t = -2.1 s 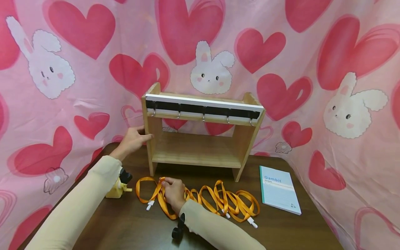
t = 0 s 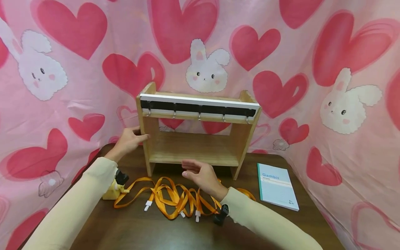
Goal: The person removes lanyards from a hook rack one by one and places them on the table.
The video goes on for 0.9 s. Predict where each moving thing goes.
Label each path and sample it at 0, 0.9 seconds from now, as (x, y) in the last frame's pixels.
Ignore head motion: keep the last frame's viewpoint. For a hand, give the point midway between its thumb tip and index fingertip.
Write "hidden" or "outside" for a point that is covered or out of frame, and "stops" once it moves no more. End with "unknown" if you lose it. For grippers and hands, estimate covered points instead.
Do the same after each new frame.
right hand: (181, 168) (242, 151)

